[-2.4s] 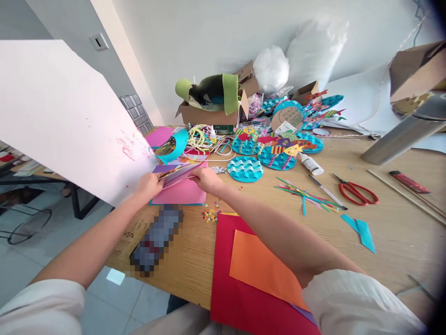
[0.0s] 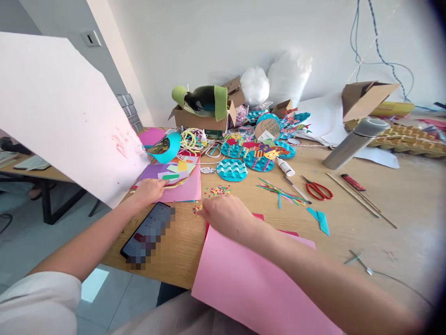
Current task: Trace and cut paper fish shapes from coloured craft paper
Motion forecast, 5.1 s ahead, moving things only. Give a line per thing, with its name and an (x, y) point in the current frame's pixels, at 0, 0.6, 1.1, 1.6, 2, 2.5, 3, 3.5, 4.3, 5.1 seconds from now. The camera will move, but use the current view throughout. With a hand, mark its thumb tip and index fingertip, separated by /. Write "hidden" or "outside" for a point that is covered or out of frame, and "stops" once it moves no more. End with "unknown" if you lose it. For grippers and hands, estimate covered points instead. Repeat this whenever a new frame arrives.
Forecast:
large pink paper sheet: (254, 284) (231, 253) (231, 253) (231, 253) (231, 253) (231, 253) (231, 253) (256, 260) (264, 273) (269, 265)
light green paper scrap: hidden hidden hidden (184, 165) (177, 149) (218, 180) (270, 264) (277, 278) stops
left hand: (162, 187)/(168, 182) (165, 197)/(172, 188) (165, 198)/(172, 189) (174, 203)/(171, 191) (174, 202)/(171, 191) (174, 203)/(171, 191) (178, 195)/(172, 183) (214, 272)/(209, 239) (210, 274)/(207, 253) (220, 277)/(217, 255)
right hand: (201, 212)/(208, 213) (188, 168)/(193, 165) (190, 166)/(194, 164) (189, 162)/(190, 159) (182, 146)/(182, 144) (235, 173)/(246, 174) (274, 248)/(281, 248) (300, 261)/(305, 248) (309, 274)/(311, 257) (258, 333)/(256, 268)

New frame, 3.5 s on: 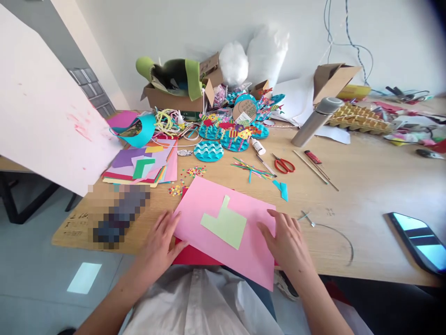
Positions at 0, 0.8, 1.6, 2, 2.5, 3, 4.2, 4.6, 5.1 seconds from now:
large pink paper sheet: (226, 228) (232, 236) (235, 228) (237, 234) (244, 229) (246, 229) (237, 234) (225, 231) (225, 231)
large red paper sheet: (195, 256) (195, 256) (195, 256) (195, 256) (195, 256) (208, 225) (198, 241) (211, 190) (211, 190)
left hand: (186, 240)/(182, 214) (179, 240)/(178, 224) (186, 240)/(185, 224) (182, 244)/(183, 223) (185, 265)/(195, 248) (196, 223)/(205, 224) (169, 214)/(181, 215) (140, 164)/(136, 161) (149, 158)/(148, 155)
right hand: (260, 223)/(265, 212) (266, 231)/(271, 219) (222, 280)/(222, 232) (228, 260)/(220, 233) (235, 247)/(226, 234) (225, 255)/(224, 233) (225, 261)/(218, 237) (228, 278)/(223, 236) unknown

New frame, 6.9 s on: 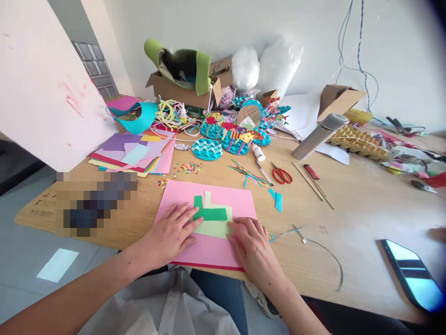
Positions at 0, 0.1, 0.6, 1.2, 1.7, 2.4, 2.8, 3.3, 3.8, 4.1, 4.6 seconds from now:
dark green L-shaped paper scrap: (210, 212) (211, 214) (211, 214) (218, 214) (215, 207) stops
grey paper fish template: hidden hidden hidden hidden hidden hidden hidden (187, 136) (216, 171) (223, 168) (221, 168)
wide-finned white paper fish template: hidden hidden hidden hidden hidden hidden hidden (185, 136) (213, 171) (219, 168) (218, 168)
left hand: (196, 237)/(203, 220) (196, 237)/(203, 220) (203, 240)/(209, 222) (215, 228)/(208, 219) (213, 217)/(213, 213) (213, 219)/(209, 217) (214, 222)/(209, 218) (212, 219)/(209, 218) (211, 215)/(211, 218) stops
right hand: (234, 234)/(228, 227) (232, 226)/(227, 214) (214, 208)/(212, 190) (227, 221)/(228, 213) (226, 208)/(229, 209) (189, 150)/(189, 150) (180, 152)/(183, 148) (189, 140)/(191, 138) (219, 167)/(217, 168) (224, 162)/(222, 164) (222, 165)/(222, 165)

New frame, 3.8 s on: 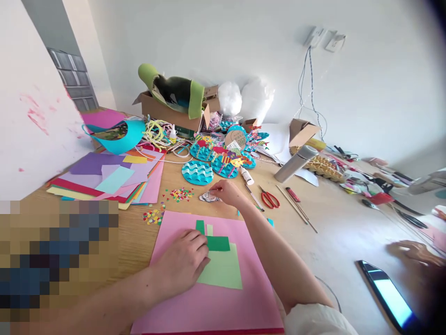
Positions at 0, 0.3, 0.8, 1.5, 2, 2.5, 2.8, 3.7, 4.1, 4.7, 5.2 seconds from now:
grey paper fish template: (208, 197) (216, 194) (216, 194) (213, 194) (220, 181) (220, 234) (217, 242) (222, 221) (214, 202) stops
striped white paper fish template: hidden hidden hidden hidden (211, 192) (211, 192) (211, 192) (211, 192) (211, 192) (210, 191) (218, 179)
wide-finned white paper fish template: (206, 198) (213, 196) (212, 196) (211, 206) stops
right hand: (212, 193)/(210, 194) (218, 189)/(215, 190) (217, 192)/(216, 192) (220, 196)/(220, 194) (226, 183)/(225, 185) (227, 230)/(228, 232) (224, 239)/(225, 241) (226, 220)/(229, 224) (220, 195)/(219, 197) (217, 189)/(216, 188) (225, 184)/(226, 185)

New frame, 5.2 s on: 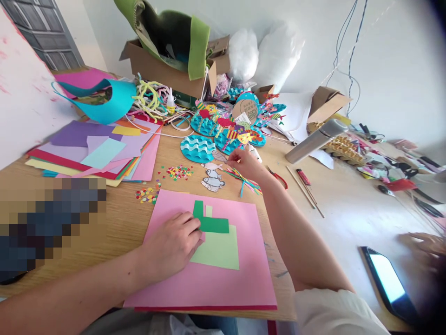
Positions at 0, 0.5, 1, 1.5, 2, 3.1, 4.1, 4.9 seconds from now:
striped white paper fish template: (220, 156) (204, 216) (204, 220) (207, 223) (207, 222) (230, 169) hidden hidden
right hand: (228, 163)/(230, 163) (216, 220)/(218, 219) (218, 219)/(216, 220) (221, 222)/(221, 223) (221, 222)/(222, 223) (237, 174)/(241, 178) (221, 169)/(221, 163) (223, 174)/(225, 172)

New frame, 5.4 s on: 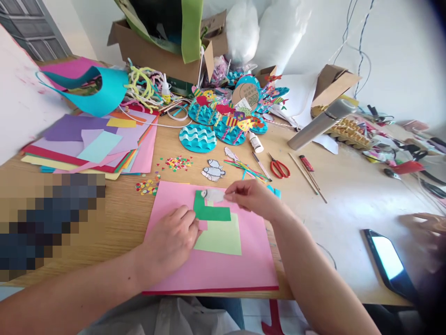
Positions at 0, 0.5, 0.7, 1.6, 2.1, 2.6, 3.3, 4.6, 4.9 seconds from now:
slim white paper fish template: (215, 195) (209, 213) (210, 213) stops
left hand: (200, 226)/(195, 231) (199, 226)/(195, 232) (200, 224)/(200, 225) (200, 226)/(202, 223) (196, 229)/(201, 224) (205, 228)/(209, 219) stops
right hand: (225, 194)/(227, 196) (219, 213)/(220, 216) (220, 212)/(222, 216) (222, 211)/(224, 213) (222, 212)/(224, 210) (232, 200)/(232, 204) (229, 216)/(225, 209) (225, 215)/(227, 211) (225, 215)/(227, 210)

